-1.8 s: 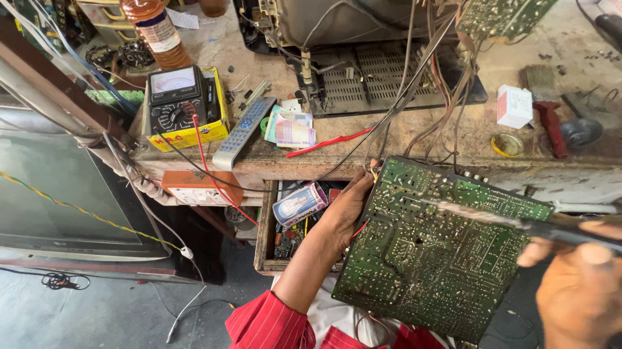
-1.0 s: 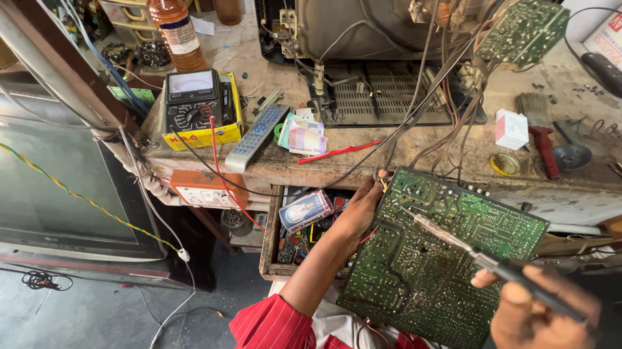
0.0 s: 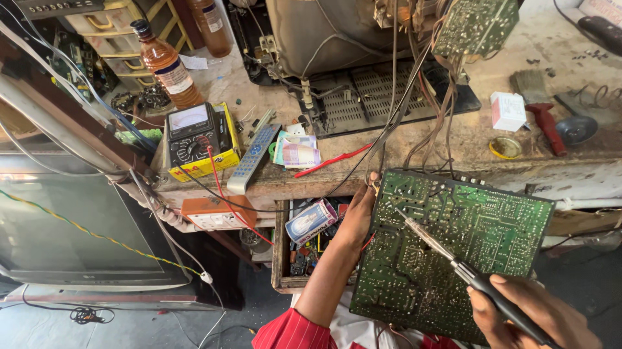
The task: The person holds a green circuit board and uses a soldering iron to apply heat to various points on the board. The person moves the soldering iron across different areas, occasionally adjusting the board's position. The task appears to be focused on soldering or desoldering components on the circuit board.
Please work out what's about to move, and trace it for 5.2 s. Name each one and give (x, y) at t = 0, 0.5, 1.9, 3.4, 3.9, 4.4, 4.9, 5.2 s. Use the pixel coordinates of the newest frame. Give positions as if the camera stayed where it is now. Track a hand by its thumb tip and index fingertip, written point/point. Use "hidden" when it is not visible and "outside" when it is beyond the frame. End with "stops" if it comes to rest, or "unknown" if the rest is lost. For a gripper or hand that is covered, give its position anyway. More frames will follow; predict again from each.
black-handled soldering iron: (466, 271) (464, 273) (459, 276) (448, 289) (440, 291) (441, 285) (466, 274) (476, 271)
left hand: (372, 178)/(375, 179) (372, 178)/(376, 179) (373, 180)/(376, 178) (371, 169)/(386, 182) (367, 175)/(376, 175) (367, 170)/(386, 178) (371, 171)/(382, 182) (374, 168)/(387, 174)
right hand: (479, 297)/(498, 269) (474, 295)/(495, 279) (483, 318)/(482, 298) (463, 331)/(463, 289) (455, 327)/(468, 291) (458, 322)/(472, 281) (490, 302)/(494, 285) (503, 279)/(505, 271)

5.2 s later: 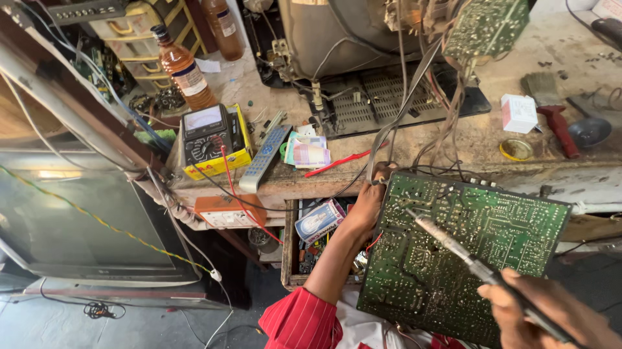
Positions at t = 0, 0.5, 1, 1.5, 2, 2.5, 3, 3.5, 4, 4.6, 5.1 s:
large green circuit board: (462, 261) (454, 251) (444, 244) (439, 239) (438, 239) (442, 242) (445, 245) (446, 249) (449, 255) (451, 262) (451, 263)
black-handled soldering iron: (484, 271) (491, 210) (487, 200) (477, 196) (480, 199) (485, 204) (487, 206) (501, 216) (511, 235) (485, 257) (470, 270)
left hand: (383, 169)/(395, 175) (381, 163)/(398, 168) (383, 162)/(395, 166) (382, 164)/(397, 163) (384, 165)/(401, 164) (388, 167)/(397, 161) (390, 166)/(397, 164) (388, 166)/(401, 174) (393, 163)/(403, 164) (386, 173)/(396, 171) (386, 165)/(395, 172)
right hand: (512, 279)/(515, 272) (525, 209)/(511, 226) (515, 187)/(511, 205) (505, 187)/(505, 202) (504, 191)/(505, 200) (508, 195)/(507, 210) (515, 197)/(515, 211) (536, 211)/(525, 227) (551, 236)/(541, 240) (509, 266)/(513, 255) (474, 290)/(492, 268)

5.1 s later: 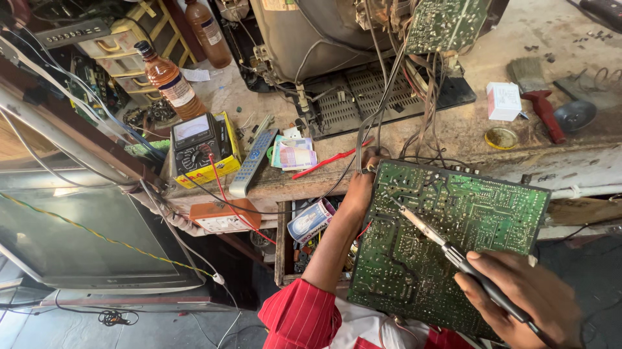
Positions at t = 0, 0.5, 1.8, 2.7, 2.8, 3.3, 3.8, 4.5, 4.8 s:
black-handled soldering iron: (455, 256) (446, 258) (454, 260) (458, 258) (456, 257) (429, 265) stops
left hand: (374, 156)/(386, 162) (374, 159)/(386, 163) (378, 159)/(385, 159) (377, 160)/(384, 162) (374, 159)/(383, 162) (371, 159)/(373, 150) (372, 157)/(380, 159) (371, 161)/(376, 148) (370, 160)/(377, 148)
right hand: (459, 275)/(475, 252) (452, 279)/(465, 256) (458, 283)/(476, 258) (468, 274)/(482, 254) (463, 273)/(481, 252) (436, 300)/(445, 271) (433, 294)/(452, 259) (430, 290)/(451, 256) (433, 290)/(457, 259)

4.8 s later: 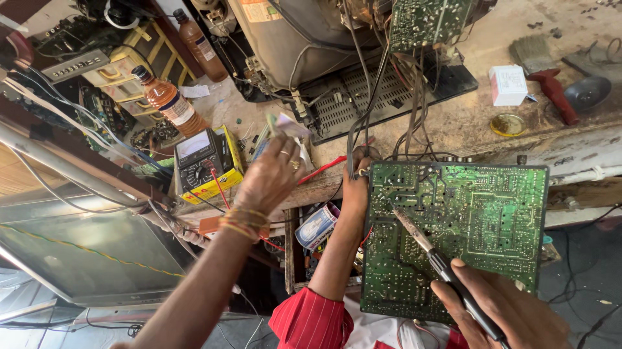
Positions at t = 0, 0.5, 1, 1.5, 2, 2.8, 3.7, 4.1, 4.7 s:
large green circuit board: (453, 241) (453, 243) (454, 243) (457, 246) (457, 247) (442, 224) (385, 231) (427, 237) (451, 259)
black-handled soldering iron: (439, 263) (443, 263) (444, 263) (444, 258) (449, 257) hidden (404, 200) (616, 160) (572, 139)
left hand: (370, 158)/(377, 145) (370, 159)/(379, 157) (371, 158)/(379, 159) (375, 158)/(381, 160) (374, 159)/(380, 159) (375, 160)/(379, 149) (297, 197)/(285, 181) (349, 159)/(359, 154) (372, 164)/(364, 154)
right hand: (442, 291)/(463, 259) (449, 295)/(467, 260) (451, 297)/(470, 261) (457, 282)/(467, 261) (463, 269)/(471, 249) (395, 253)/(395, 237) (395, 219)/(392, 224) outside (600, 139)/(579, 158)

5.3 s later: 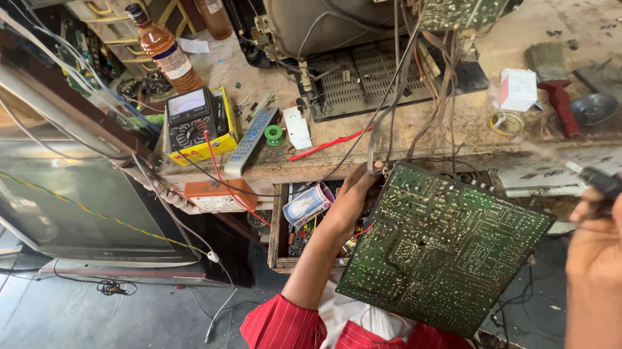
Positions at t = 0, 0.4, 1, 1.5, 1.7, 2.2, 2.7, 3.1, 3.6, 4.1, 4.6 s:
large green circuit board: (443, 247) (439, 254) (431, 248) (430, 247) (430, 248) (432, 246) (430, 243) stops
black-handled soldering iron: (595, 177) (524, 230) (512, 231) (510, 229) (516, 226) (516, 211) (512, 194) (515, 180) (509, 186) (508, 179) (511, 168)
left hand: (376, 171)/(386, 167) (390, 162)/(393, 167) (386, 166)/(400, 156) (382, 158)/(399, 160) (384, 154)/(394, 159) (386, 163)/(395, 156) (385, 153)/(396, 156) (382, 156)/(393, 157) (380, 159)/(384, 155) (377, 155)/(380, 157) (378, 156)/(385, 158)
right hand: outside/(610, 205) (549, 240)/(547, 230) (527, 242)/(542, 226) (527, 237)/(540, 223) (534, 234)/(544, 219) (538, 225)/(545, 204) (536, 208)/(532, 178) (539, 194)/(537, 169) (531, 199)/(527, 173) (523, 191)/(524, 175) (537, 172)/(531, 162)

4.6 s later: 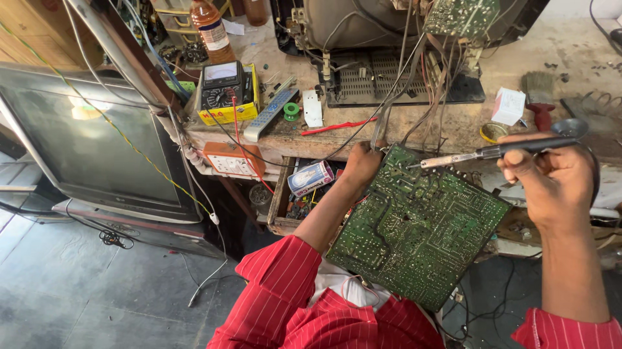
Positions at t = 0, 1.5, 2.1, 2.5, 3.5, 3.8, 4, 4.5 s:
black-handled soldering iron: (490, 152) (468, 203) (460, 212) (457, 212) (453, 222) (456, 222) (461, 224) (463, 226)
left hand: (383, 145)/(388, 149) (380, 149)/(377, 150) (378, 151)/(373, 150) (377, 151)/(374, 150) (383, 155)/(383, 156) stops
right hand: (509, 155)/(507, 149) (477, 208)/(484, 201) (463, 215)/(475, 209) (459, 216)/(475, 212) (448, 230)/(468, 222) (453, 230)/(471, 222) (461, 231)/(478, 224) (463, 234)/(479, 228)

